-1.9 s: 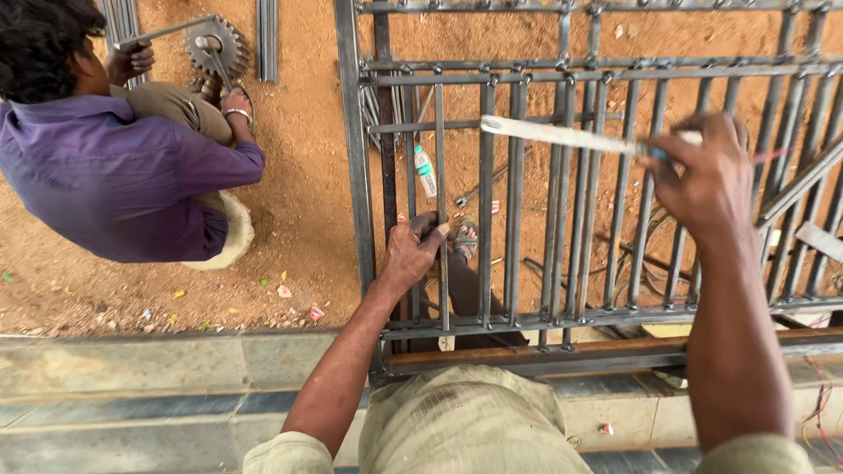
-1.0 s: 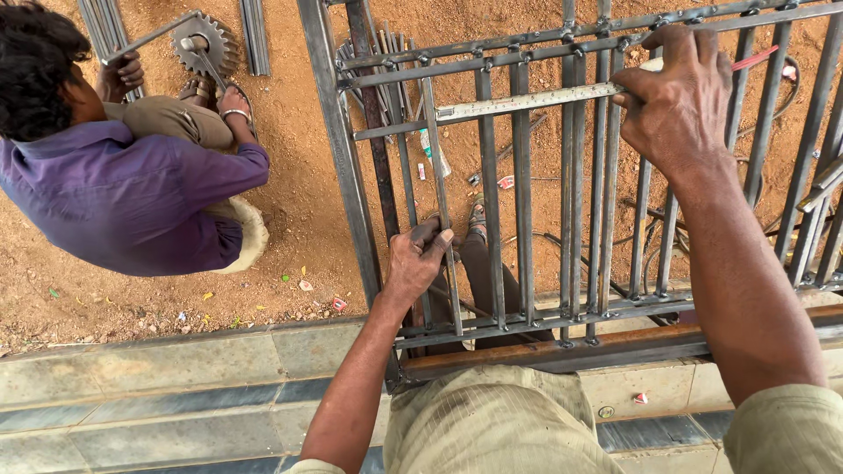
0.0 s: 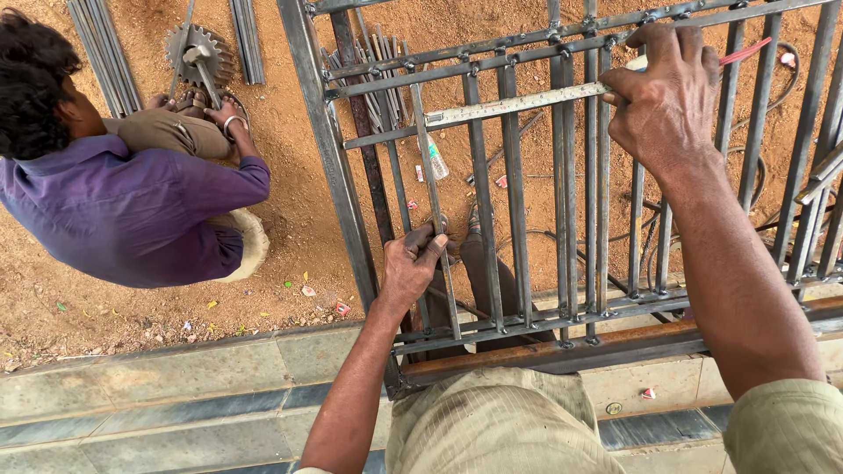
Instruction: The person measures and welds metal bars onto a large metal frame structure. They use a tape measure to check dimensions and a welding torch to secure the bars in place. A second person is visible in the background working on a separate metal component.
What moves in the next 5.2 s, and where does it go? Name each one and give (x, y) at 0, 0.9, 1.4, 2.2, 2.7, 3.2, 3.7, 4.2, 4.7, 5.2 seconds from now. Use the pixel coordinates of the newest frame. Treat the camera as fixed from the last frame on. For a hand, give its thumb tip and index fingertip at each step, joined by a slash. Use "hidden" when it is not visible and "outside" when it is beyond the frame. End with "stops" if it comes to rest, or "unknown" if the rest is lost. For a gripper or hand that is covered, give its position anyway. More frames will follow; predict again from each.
blue tape measure: (632, 68) (658, 82) (660, 129) (668, 127) stops
thin metal bar: (436, 212) (437, 215) (434, 214) (443, 215) (444, 213) (444, 215) (448, 218) (444, 200) stops
left hand: (444, 240)/(444, 226) (443, 237)/(447, 225) (442, 238)/(444, 231) (449, 237)/(451, 238) (450, 238)/(452, 238) (450, 238)/(452, 240) (453, 237)/(451, 244) (446, 226)/(445, 220) (446, 226)/(447, 223) (450, 225)/(447, 215)
right hand: (624, 97)/(608, 94) (626, 99)/(645, 48) (659, 122)/(661, 96) (417, 83)/(416, 77) (425, 78)/(419, 76) (430, 76)/(417, 76) (427, 81)/(424, 73) unknown

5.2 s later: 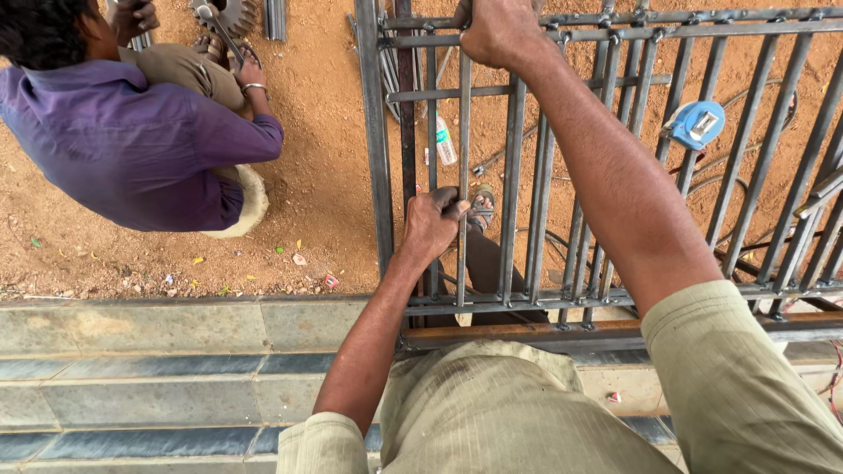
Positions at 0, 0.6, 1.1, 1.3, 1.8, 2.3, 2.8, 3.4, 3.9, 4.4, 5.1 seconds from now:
thin metal bar: (464, 178) (463, 180) (463, 180) (462, 180) (462, 180) (462, 178) (456, 181) (442, 189) (440, 173) (462, 179) (457, 182)
welding electrode holder: hidden hidden hidden hidden hidden (750, 363) (732, 352) (716, 340) (708, 344) (790, 354) (545, 155)
left hand: (465, 207)/(462, 198) (464, 207)/(462, 201) (464, 205)/(464, 205) (465, 205)/(464, 207) (465, 206)/(464, 202) (463, 199)/(464, 196) (458, 199)/(454, 190) (447, 205)/(445, 202) (439, 200)/(439, 198) (461, 197)/(463, 193) (461, 203)/(460, 200)
right hand: (480, 38)/(463, 31) (488, 42)/(473, 9) (461, 45)/(463, 21) (461, 47)/(461, 24) (475, 11)/outside (707, 274)/(708, 277) (694, 344)/(708, 380) (636, 286)/(667, 294) (687, 342)/(677, 378) (792, 365)/(797, 345) (498, 191)/(575, 122)

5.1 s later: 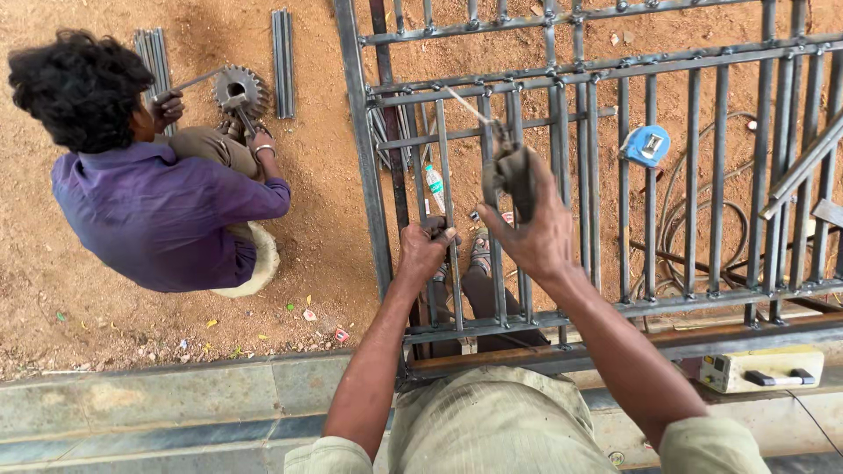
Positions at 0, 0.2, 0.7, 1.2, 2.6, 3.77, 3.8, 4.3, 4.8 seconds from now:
welding electrode holder: (511, 174) (494, 179) (493, 185) (491, 183) (489, 181) (731, 374) (722, 377) (700, 385) (682, 384)
right hand: (481, 213)/(538, 148) (474, 216)/(520, 150) (474, 212)/(509, 161) (472, 220)/(517, 156) (470, 215)/(508, 154) (695, 355)/(761, 387) (692, 355)/(757, 392) (680, 355)/(720, 385) (662, 357)/(688, 377)

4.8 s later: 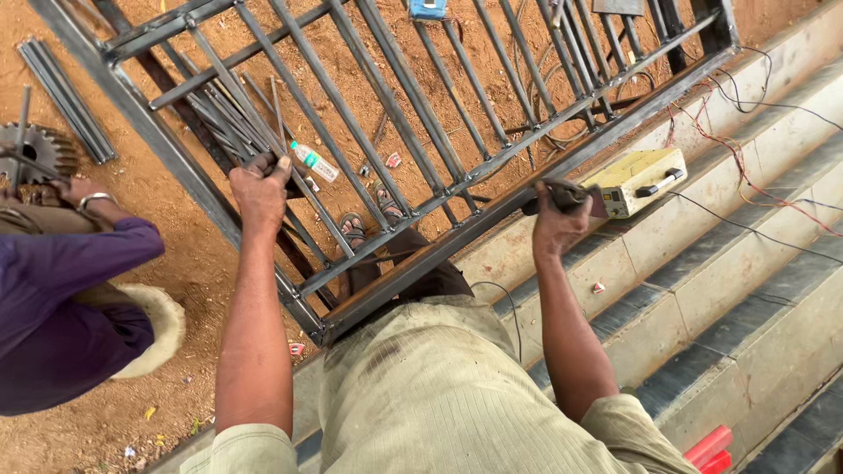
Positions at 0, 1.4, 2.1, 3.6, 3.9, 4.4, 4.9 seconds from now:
blue tape measure: hidden outside (449, 179) (431, 113) stops
thin metal bar: (274, 147) (263, 134) (271, 133) (255, 125) (260, 128) stops
welding electrode holder: (564, 198) hidden (541, 167) stops
left hand: (289, 162)/(289, 161) (345, 238)/(289, 198) (348, 239)/(300, 195) (278, 141)/(267, 152) (281, 149)/(268, 155) (286, 156)/(273, 158) (288, 157)/(280, 160)
right hand: (538, 184)/(569, 192) outside (449, 182)/(446, 153) (422, 136)/(417, 127) stops

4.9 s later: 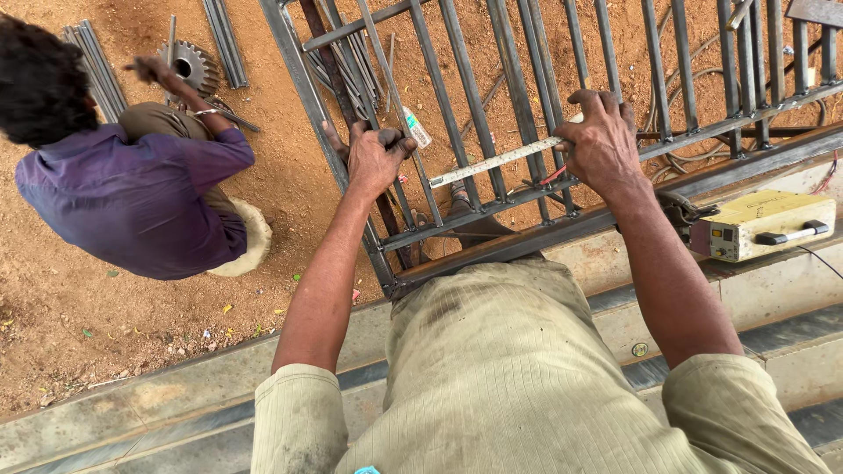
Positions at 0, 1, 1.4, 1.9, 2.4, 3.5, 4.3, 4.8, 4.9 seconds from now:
left hand: (417, 142)/(406, 142) (417, 140)/(409, 137) (414, 141)/(407, 137) (416, 141)/(410, 143) (413, 140)/(408, 143) (415, 139)/(406, 138) (419, 149)/(408, 139) (416, 146)/(396, 125) (419, 145)/(409, 136)

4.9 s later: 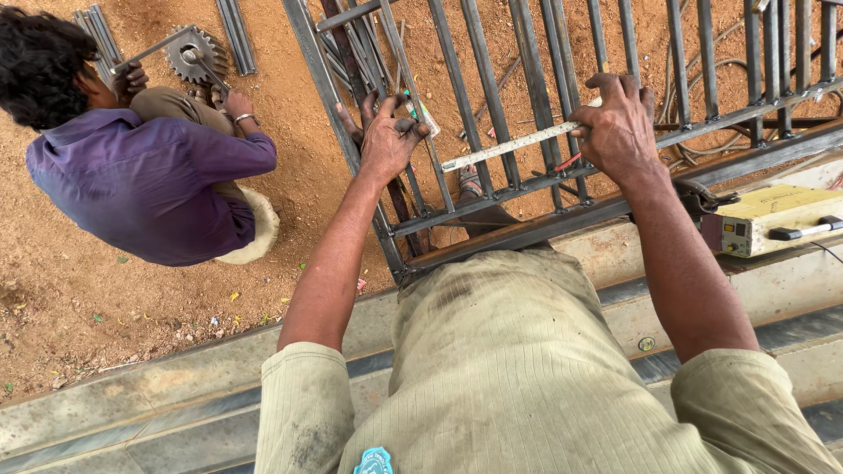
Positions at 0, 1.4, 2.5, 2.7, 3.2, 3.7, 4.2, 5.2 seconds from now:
blue tape measure: (591, 111) (586, 110) (569, 126) stops
welding electrode holder: (697, 199) (697, 199) (697, 199) (697, 199) (689, 211) (544, 315) (510, 335) (504, 342)
left hand: (433, 132)/(423, 123) (440, 127)/(412, 86) (436, 133)/(420, 115) (434, 129)/(395, 85) (441, 126)/(402, 82) (435, 133)/(389, 80) (435, 133)/(387, 78) (432, 128)/(385, 72)
right hand: (574, 132)/(571, 126) (572, 129)/(568, 125) (596, 126)/(601, 117) (605, 212)/(611, 213) (667, 211)/(700, 209) (520, 317)/(570, 271) (491, 335)/(527, 280) (485, 336)/(522, 282)

